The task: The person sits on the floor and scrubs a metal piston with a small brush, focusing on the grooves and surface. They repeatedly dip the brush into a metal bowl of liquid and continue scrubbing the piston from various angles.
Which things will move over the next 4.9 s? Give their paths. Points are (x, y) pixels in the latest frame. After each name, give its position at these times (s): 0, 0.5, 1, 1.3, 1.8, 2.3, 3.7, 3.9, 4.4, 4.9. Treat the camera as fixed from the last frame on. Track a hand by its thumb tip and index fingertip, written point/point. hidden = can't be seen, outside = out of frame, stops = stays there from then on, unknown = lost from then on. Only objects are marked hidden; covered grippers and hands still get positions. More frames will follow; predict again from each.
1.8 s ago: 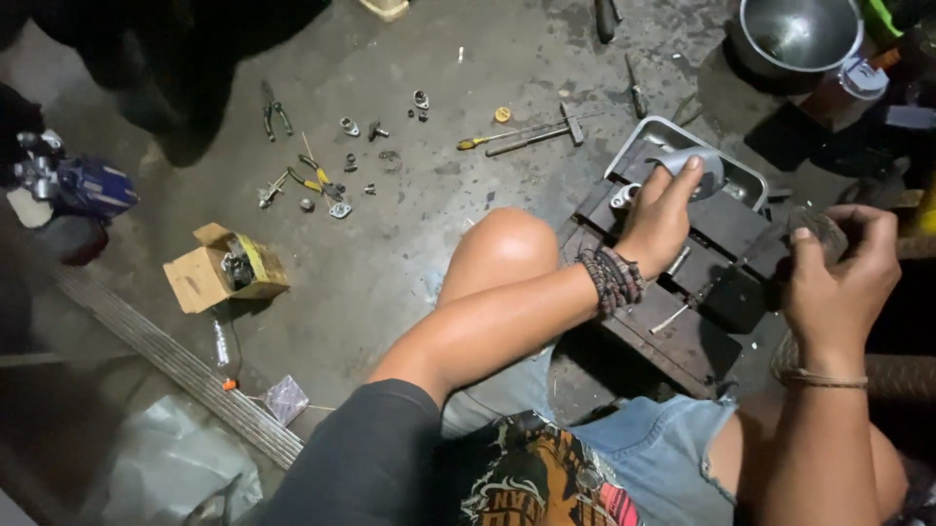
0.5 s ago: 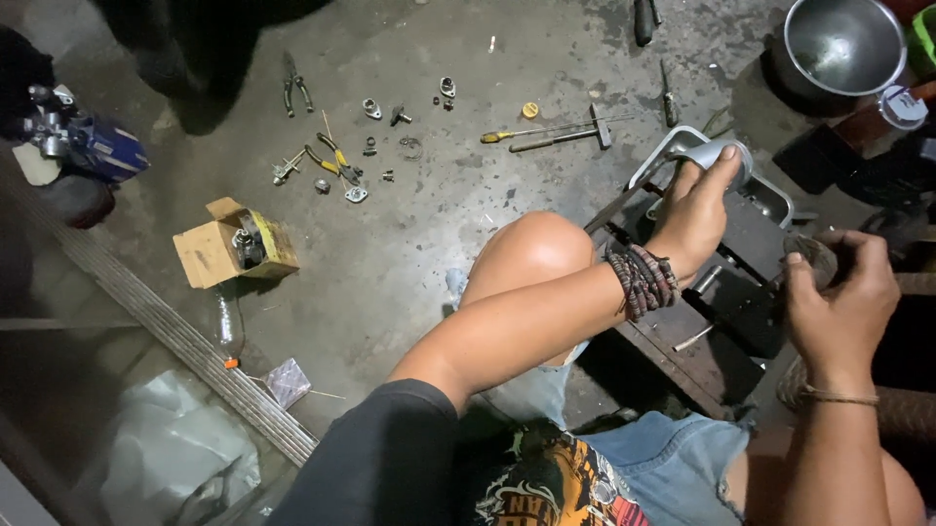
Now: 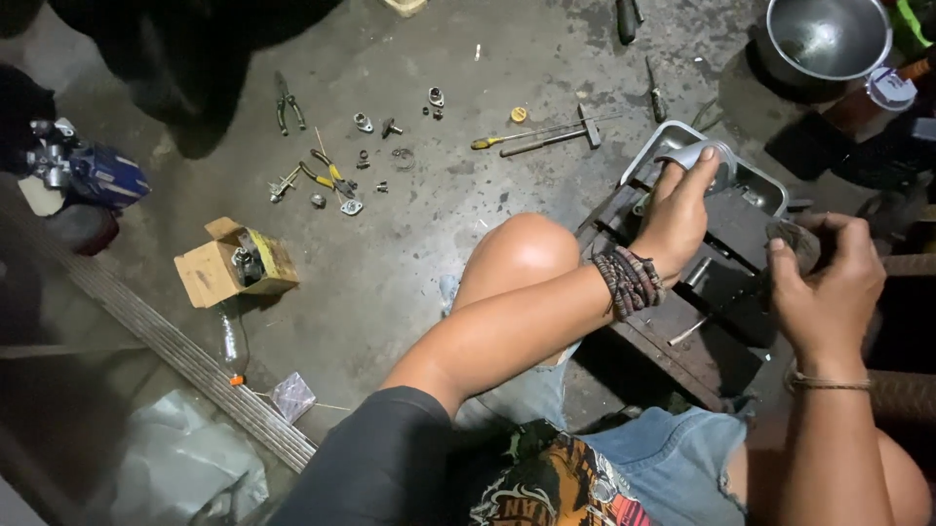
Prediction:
silver metal piston: (698, 164) (551, 108) (368, 253) (364, 215) (679, 22) (741, 173) (821, 177) (813, 173) (786, 163) (784, 169)
dark grey scrubbing pad: (793, 244) (701, 192) (484, 147) (494, 155) (850, 236) (872, 267) (879, 219) (838, 220) (865, 226) (882, 218)
left hand: (705, 151)/(715, 158) (538, 131)/(548, 99) (375, 252)/(369, 251) (373, 215)/(367, 221) (608, 31)/(665, 20) (698, 139)/(726, 160) (758, 211)/(809, 177) (754, 204)/(808, 170) (699, 144)/(781, 136) (705, 148)/(786, 136)
right hand: (784, 245)/(809, 225) (695, 193)/(714, 169) (473, 166)/(483, 139) (482, 163)/(487, 135) (881, 187)/(879, 184) (915, 234)/(901, 234) (868, 208)/(887, 194) (812, 216)/(844, 192) (847, 221)/(878, 192) (879, 217)/(890, 193)

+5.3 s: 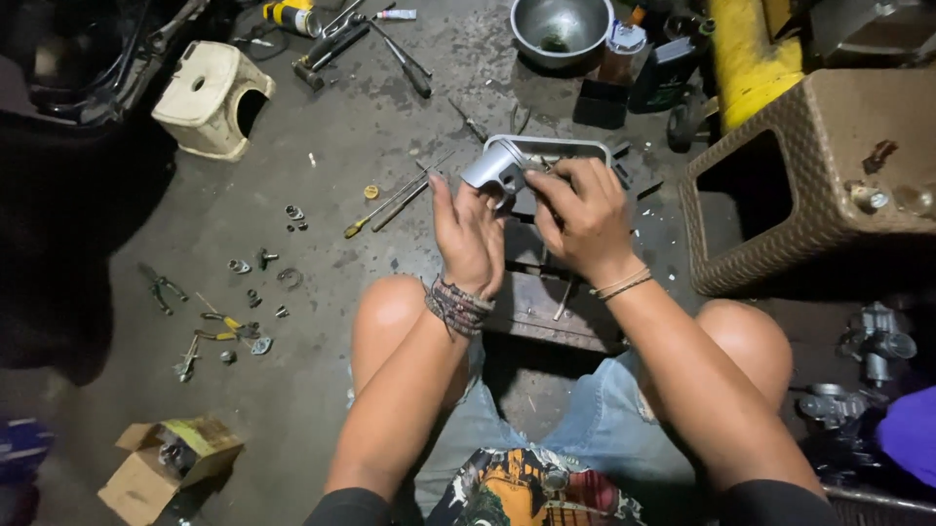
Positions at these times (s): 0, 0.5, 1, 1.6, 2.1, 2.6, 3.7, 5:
silver metal piston: (496, 168) (498, 173) (478, 163) (519, 182) (516, 179) (469, 164) (504, 169) (524, 174)
dark grey scrubbing pad: (541, 181) (532, 178) (540, 188) (543, 178) (547, 173) (527, 192) (568, 194) (532, 219)
left hand: (427, 176)/(498, 139) (426, 174)/(507, 146) (407, 177)/(480, 156) (483, 182)/(517, 159) (472, 192)/(516, 164) (396, 174)/(467, 142) (460, 189)/(499, 165) (524, 265)/(518, 178)
right hand: (542, 194)/(531, 174) (541, 187)/(527, 164) (543, 195)/(535, 178) (546, 182)/(534, 163) (551, 183)/(538, 159) (531, 196)/(518, 179) (565, 194)/(557, 183) (516, 254)/(513, 209)

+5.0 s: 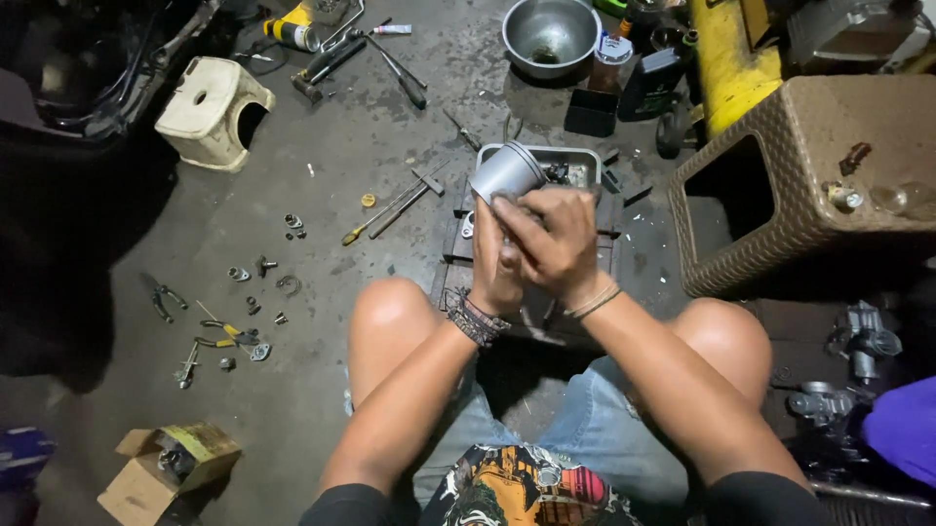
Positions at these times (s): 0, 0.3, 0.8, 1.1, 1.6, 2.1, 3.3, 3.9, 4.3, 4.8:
silver metal piston: (507, 174) (497, 173) (493, 171) (488, 166) (505, 172) (509, 176) (511, 178) (523, 173) (519, 172) (514, 173)
dark grey scrubbing pad: (516, 216) (507, 218) (527, 203) (501, 210) (509, 210) (523, 208) (541, 187) (516, 204) (515, 204) (525, 197)
left hand: (508, 259)/(503, 178) (509, 260)/(495, 180) (505, 265)/(502, 171) (491, 242)/(495, 169) (518, 239)/(512, 185) (514, 249)/(514, 179) (522, 266)/(516, 182) (535, 244)/(532, 179) (522, 232)/(525, 182) (498, 232)/(517, 177)
right hand: (501, 249)/(498, 207) (497, 249)/(487, 202) (523, 217)/(514, 181) (502, 228)/(490, 191) (506, 230)/(494, 199) (524, 212)/(510, 189) (541, 189)/(529, 167) (521, 238)/(503, 188) (513, 223)/(503, 188) (523, 199)/(511, 175)

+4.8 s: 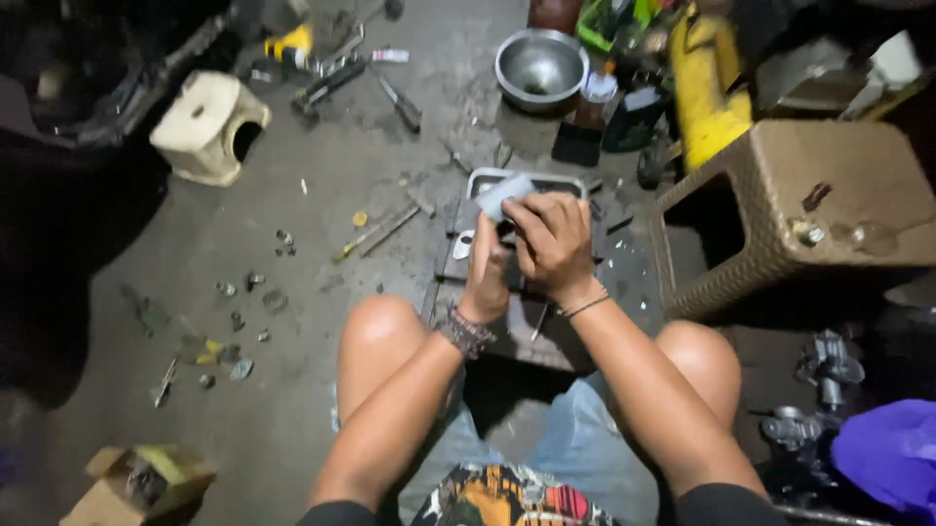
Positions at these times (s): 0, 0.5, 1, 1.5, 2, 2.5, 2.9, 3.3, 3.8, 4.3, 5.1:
silver metal piston: (506, 197) (503, 196) (502, 195) (492, 199) (494, 201) (450, 189) (495, 211) (451, 189) (510, 216) (451, 179) (517, 202)
dark grey scrubbing pad: (516, 221) (533, 204) (559, 184) (507, 211) (516, 210) (521, 207) (522, 209) (522, 208) (534, 203) (531, 201) (549, 208)
left hand: (490, 252)/(509, 201) (502, 243)/(515, 189) (489, 242)/(504, 191) (466, 219)/(476, 194) (466, 214)/(492, 194) (379, 205)/(447, 176) (457, 198)/(499, 182) (374, 203)/(445, 189) (488, 210)/(517, 201) (387, 193)/(447, 155) (524, 262)/(517, 203)
right hand: (514, 222)/(504, 200) (538, 206)/(523, 188) (568, 187)/(555, 168) (513, 219)/(499, 199) (518, 210)/(506, 192) (527, 207)/(513, 192) (518, 208)/(514, 188) (526, 212)/(515, 201) (534, 202)/(525, 192) (529, 202)/(521, 190) (547, 205)/(538, 190)

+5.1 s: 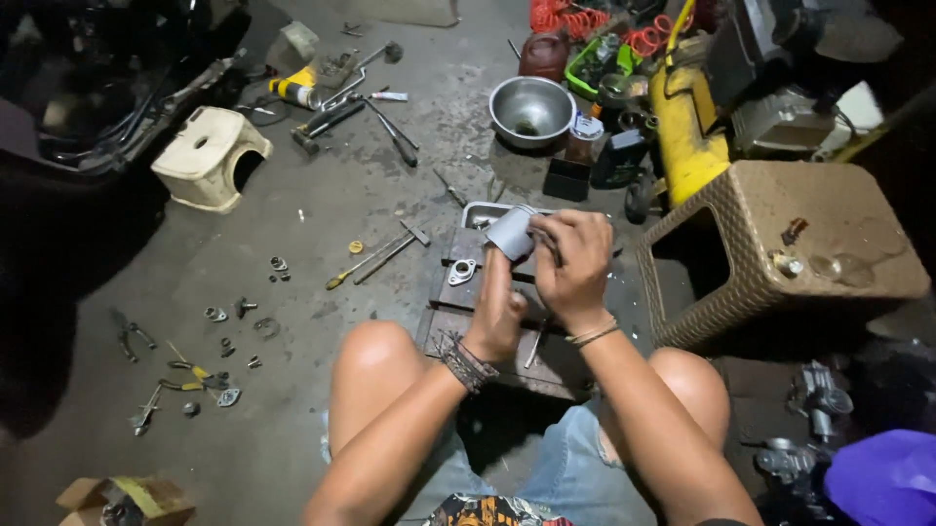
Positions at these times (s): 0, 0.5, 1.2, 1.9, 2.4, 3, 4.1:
silver metal piston: (513, 232) (504, 227) (506, 235) (507, 232) (503, 230) (512, 237) (466, 244)
dark grey scrubbing pad: (544, 238) (503, 257) (543, 237) (546, 249) (510, 274) (543, 250) (467, 281)
left hand: (521, 289)/(513, 233) (497, 298)/(512, 237) (466, 247)/(490, 263) (499, 309)/(514, 244) (494, 311)/(508, 237) (522, 355)/(524, 245) (479, 299)/(460, 260)
right hand: (543, 235)/(534, 221) (490, 283)/(492, 242) (534, 229)/(533, 221) (542, 247)/(534, 231) (496, 281)/(494, 258) (538, 247)/(533, 236) (462, 307)/(458, 269)

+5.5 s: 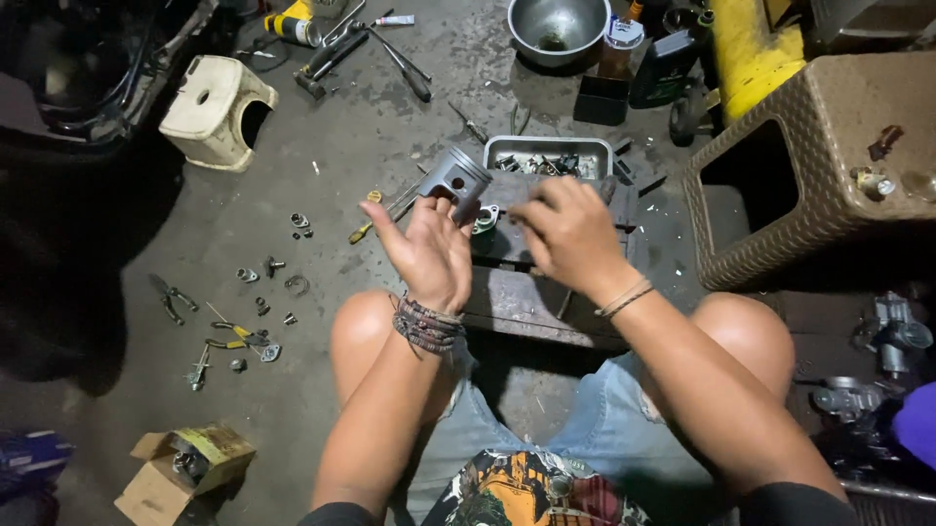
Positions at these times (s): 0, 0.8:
silver metal piston: (455, 181) (418, 176)
dark grey scrubbing pad: (518, 222) (543, 195)
left hand: (361, 209)/(450, 169) (330, 193)/(413, 172)
right hand: (524, 227)/(518, 215) (540, 212)/(551, 169)

